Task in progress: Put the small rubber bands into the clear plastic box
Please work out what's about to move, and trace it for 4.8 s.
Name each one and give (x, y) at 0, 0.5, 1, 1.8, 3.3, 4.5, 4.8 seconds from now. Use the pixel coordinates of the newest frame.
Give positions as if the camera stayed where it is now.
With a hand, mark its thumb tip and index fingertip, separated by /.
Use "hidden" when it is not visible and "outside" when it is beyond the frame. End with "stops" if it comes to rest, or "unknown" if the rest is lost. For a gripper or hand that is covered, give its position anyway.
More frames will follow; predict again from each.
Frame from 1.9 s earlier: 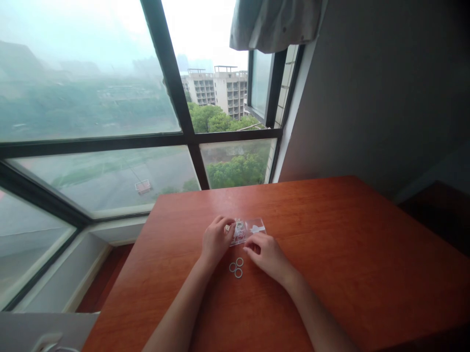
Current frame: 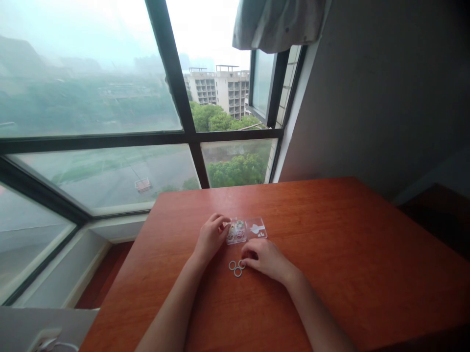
small pale rubber band: (242, 264) (241, 265) (244, 262) (248, 233) hidden hidden hidden
small pale rubber band: (237, 272) (237, 272) (237, 272) (237, 272) (237, 272) (241, 273) (245, 243)
left hand: (229, 225)/(231, 225) (228, 225)/(231, 224) (228, 225)/(231, 225) (245, 235)/(246, 237) (230, 223)/(232, 221) (225, 224)/(229, 223) (231, 226)/(234, 226)
right hand: (243, 263)/(244, 260) (241, 263)/(249, 258) (245, 259)/(244, 258) (252, 235)/(252, 237) (250, 246)/(247, 247) (242, 273)/(242, 271) (247, 244)/(248, 246)

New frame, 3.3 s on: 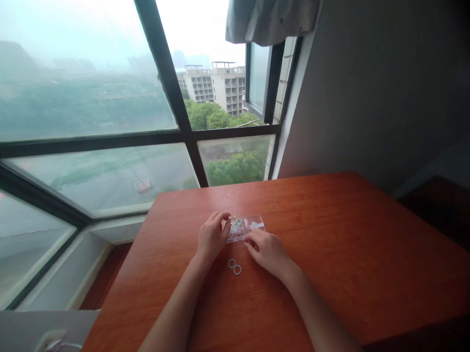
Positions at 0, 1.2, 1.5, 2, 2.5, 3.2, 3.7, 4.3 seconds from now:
small pale rubber band: (237, 270) (241, 271) (244, 241) (245, 236) (245, 233) hidden hidden hidden
left hand: (229, 222)/(231, 219) (224, 223)/(227, 221) (229, 225)/(232, 224) (241, 239)/(247, 238) (240, 234)/(243, 235) (232, 221)/(232, 221) (225, 221)/(227, 221) (226, 222)/(228, 223)
right hand: (249, 244)/(246, 245) (242, 271)/(242, 269) (246, 242)/(247, 244) (250, 234)/(251, 238) (247, 235)/(250, 238) (244, 244)/(245, 247) (237, 261)/(241, 259) (236, 266)/(239, 261)

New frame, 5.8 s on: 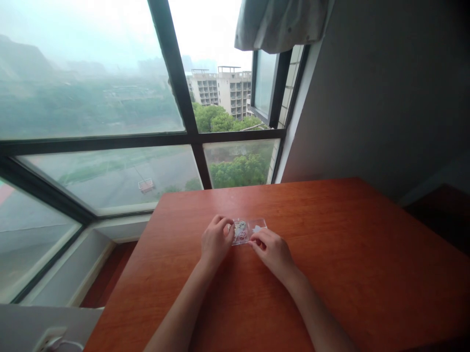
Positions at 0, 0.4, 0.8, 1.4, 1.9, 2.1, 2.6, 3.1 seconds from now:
left hand: (232, 226)/(234, 226) (236, 226)/(238, 224) (240, 231)/(243, 224) (233, 237)/(230, 218) (235, 247)/(234, 223) (242, 248)/(239, 224) stops
right hand: (251, 242)/(251, 244) (252, 243)/(252, 247) (253, 242)/(253, 245) (266, 233)/(263, 229) (260, 234)/(263, 219) (254, 242)/(254, 223) (254, 243)/(247, 232) (254, 242)/(248, 229)

